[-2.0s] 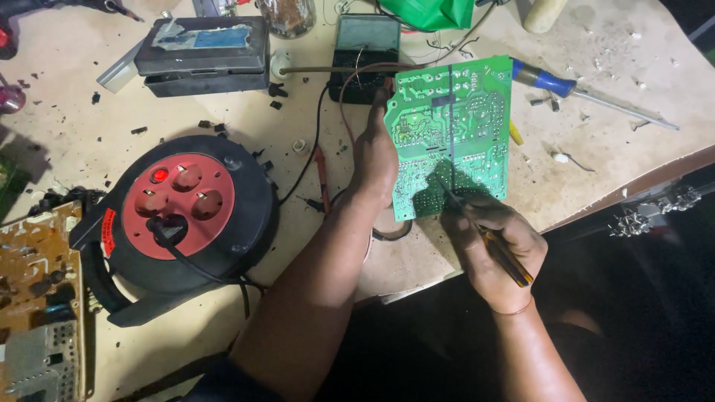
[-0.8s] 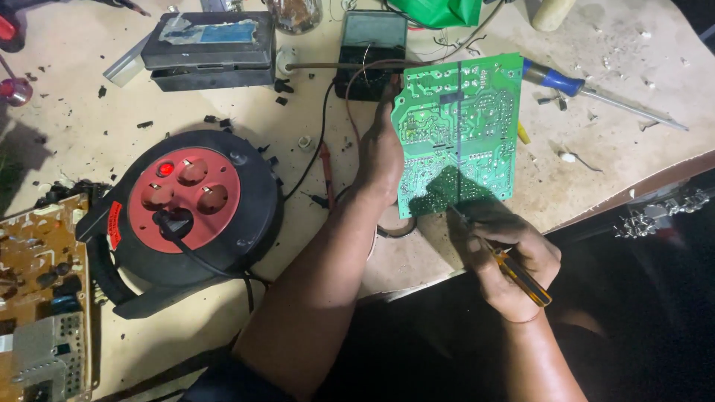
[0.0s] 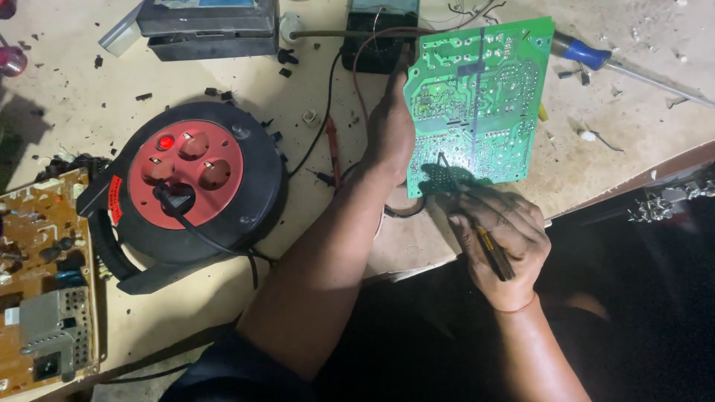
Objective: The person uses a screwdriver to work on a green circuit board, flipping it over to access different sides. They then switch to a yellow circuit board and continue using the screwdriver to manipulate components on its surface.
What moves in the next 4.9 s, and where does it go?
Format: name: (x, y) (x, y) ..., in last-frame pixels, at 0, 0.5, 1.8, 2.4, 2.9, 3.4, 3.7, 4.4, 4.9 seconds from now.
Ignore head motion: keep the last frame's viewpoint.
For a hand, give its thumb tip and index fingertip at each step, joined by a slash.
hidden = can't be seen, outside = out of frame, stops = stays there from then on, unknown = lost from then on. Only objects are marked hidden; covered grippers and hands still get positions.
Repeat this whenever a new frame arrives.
amber and black handled screwdriver: (479, 227) (471, 226) (460, 227) (465, 230) (476, 226) (475, 227) (475, 226) (476, 223) (461, 225)
left hand: (395, 86)/(404, 62) (395, 74)/(406, 60) (392, 114)/(403, 52) (397, 101)/(403, 54) (389, 70)/(403, 65) (392, 66)/(404, 59) (390, 66)/(405, 59) (394, 104)/(402, 57) (398, 106)/(403, 56)
right hand: (455, 212)/(457, 205) (445, 212)/(450, 204) (447, 225)/(441, 207) (447, 222)/(437, 219) (453, 218)/(451, 206) (454, 217)/(452, 204) (453, 218)/(452, 205) (457, 220)/(450, 211) (447, 219)/(439, 203)

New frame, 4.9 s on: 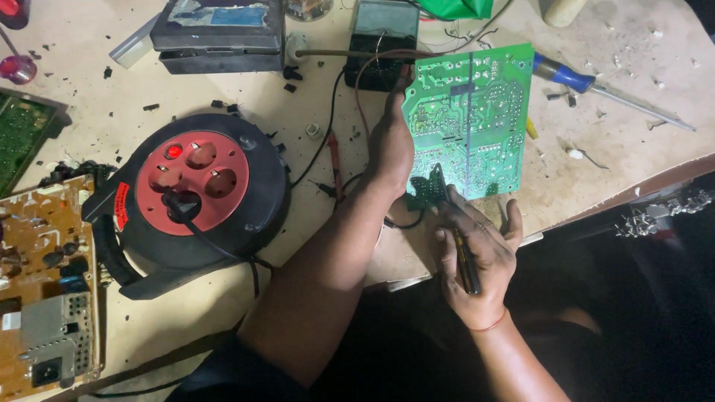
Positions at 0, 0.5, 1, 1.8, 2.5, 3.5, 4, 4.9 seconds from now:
green and yellow circuit board: (466, 126) (467, 127) (468, 127) (468, 125) (465, 129) (465, 129) (467, 103) (505, 112)
amber and black handled screwdriver: (458, 236) (464, 238) (470, 238) (492, 230) (507, 224) (567, 215) (610, 193) (585, 166)
left hand: (398, 122)/(403, 76) (396, 112)/(403, 82) (393, 101)/(405, 79) (394, 92)/(407, 88) (393, 87)/(414, 87) (397, 85)/(407, 93) (415, 88)/(430, 103) (426, 87)/(482, 92)
right hand: (445, 230)/(437, 215) (448, 233)/(437, 220) (447, 233)/(437, 229) (470, 225)/(481, 200) (490, 212)/(492, 194) (554, 197)/(553, 180) (638, 172)/(624, 134) (563, 152)/(569, 140)

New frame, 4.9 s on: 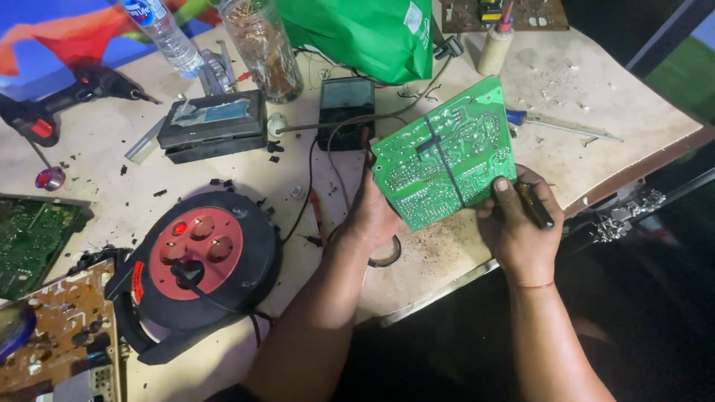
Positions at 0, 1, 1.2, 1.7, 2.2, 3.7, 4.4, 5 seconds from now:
green and yellow circuit board: (445, 155) (456, 149) (466, 150) (450, 157) (460, 170) (457, 182) stops
amber and black handled screwdriver: (521, 188) (511, 208) (514, 208) (522, 194) (530, 182) (526, 191) (535, 152) (529, 163)
left hand: (373, 148)/(424, 142) (478, 250)/(457, 134) (479, 244)/(467, 142) (431, 178)/(379, 118) (441, 179)/(409, 141) (459, 144)/(463, 129) (457, 142)/(464, 123) (475, 152)/(469, 136)
right hand: (499, 180)/(504, 169) (480, 215)/(493, 176) (484, 199)/(491, 182) (484, 188)/(498, 168) (496, 167)/(506, 165) (501, 177)/(513, 170) (499, 153)/(503, 143) (495, 160)/(498, 152)

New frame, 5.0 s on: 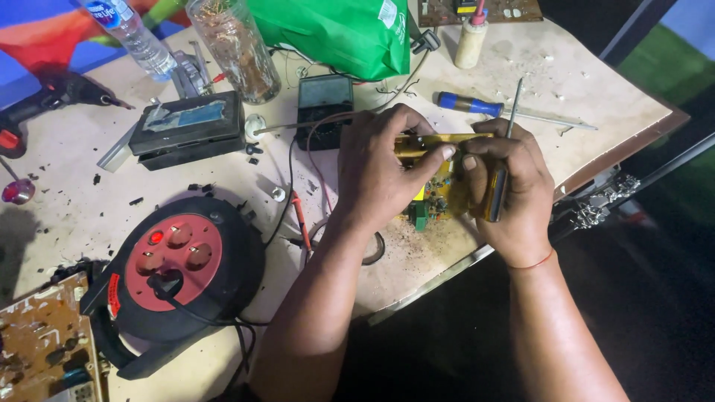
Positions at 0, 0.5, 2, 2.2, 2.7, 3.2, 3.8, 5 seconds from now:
green and yellow circuit board: (430, 176) (426, 178) (431, 174) (432, 171) (425, 169) (421, 171) (415, 178) (411, 179)
amber and black handled screwdriver: (504, 156) (502, 158) (567, 221) (508, 240) (468, 228) (469, 237) (429, 241) (439, 239)
left hand: (449, 147)/(443, 132) (443, 151)/(429, 135) (423, 139)/(422, 132) (419, 136)/(422, 123) (433, 147)/(413, 112) (435, 149)/(408, 115) (438, 163)/(406, 122) (418, 169)/(406, 124)
right hand: (470, 155)/(473, 146) (456, 156)/(474, 148) (550, 199)/(533, 186) (490, 222)/(483, 215) (458, 214)/(454, 208) (451, 220)/(452, 218) (415, 232)/(415, 227) (420, 223)/(422, 218)

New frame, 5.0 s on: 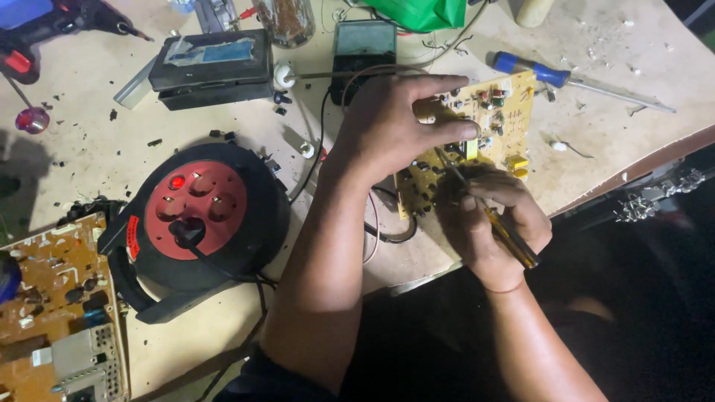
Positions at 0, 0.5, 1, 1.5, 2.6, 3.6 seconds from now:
amber and black handled screwdriver: (489, 213) (492, 211) (479, 201) (483, 199) (482, 198) (475, 205)
left hand: (476, 132)/(468, 77) (474, 130)/(463, 75) (479, 131)/(466, 77) (477, 129)/(464, 76) (435, 135)/(453, 74) (435, 117)/(467, 81)
right hand: (471, 194)/(472, 189) (474, 195)/(472, 195) (459, 192)/(461, 181) (465, 189)/(463, 178) (463, 189)/(461, 176) (447, 193)/(453, 184)

